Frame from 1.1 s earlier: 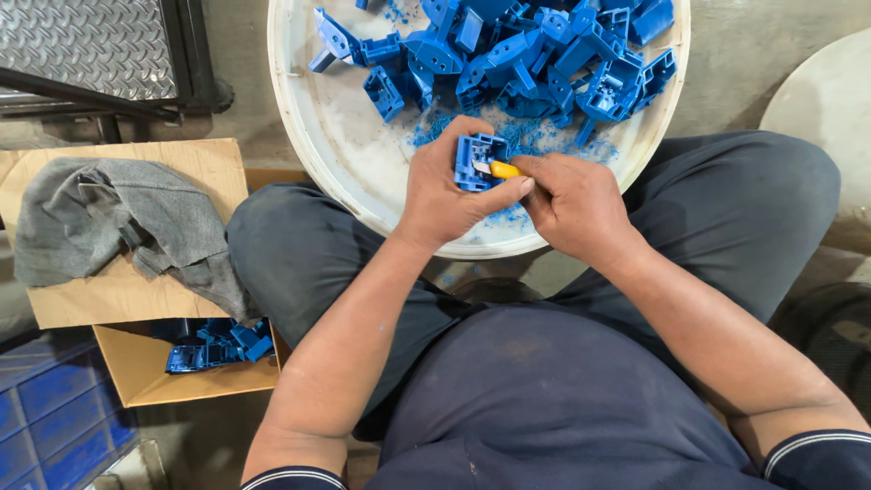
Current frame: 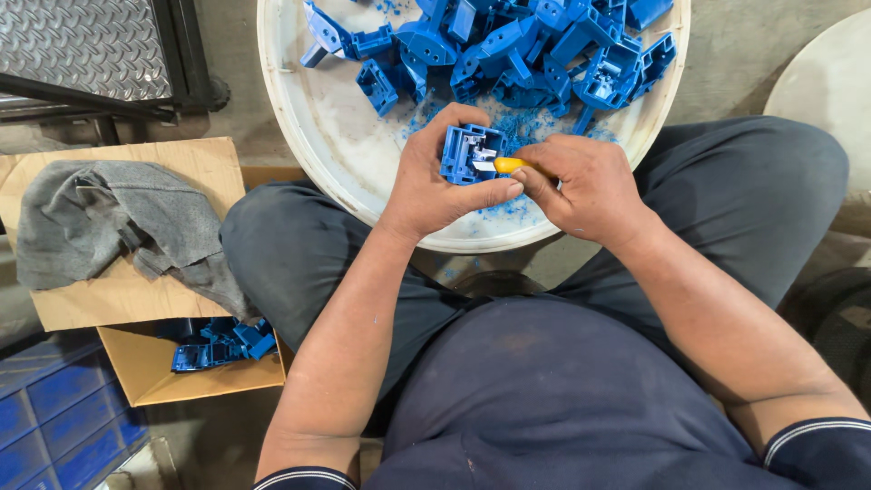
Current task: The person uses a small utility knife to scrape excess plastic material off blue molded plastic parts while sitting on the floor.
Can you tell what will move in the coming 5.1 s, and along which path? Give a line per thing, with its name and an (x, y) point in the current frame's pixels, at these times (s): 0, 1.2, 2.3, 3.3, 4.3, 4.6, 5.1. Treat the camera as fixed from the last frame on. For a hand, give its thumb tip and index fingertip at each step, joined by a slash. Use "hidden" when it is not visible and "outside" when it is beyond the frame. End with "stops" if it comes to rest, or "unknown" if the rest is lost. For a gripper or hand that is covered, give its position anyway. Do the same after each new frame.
left hand: (516, 190)/(490, 132) (514, 174)/(485, 131) (517, 171)/(485, 133) (491, 172)/(482, 131) (500, 172)/(481, 131) (515, 170)/(481, 133) (521, 172)/(480, 126)
right hand: (516, 173)/(518, 160) (517, 170)/(516, 156) (517, 168)/(513, 153) (511, 162)/(524, 167) (507, 164)/(506, 148) (520, 166)/(506, 131) (516, 152)/(521, 163)

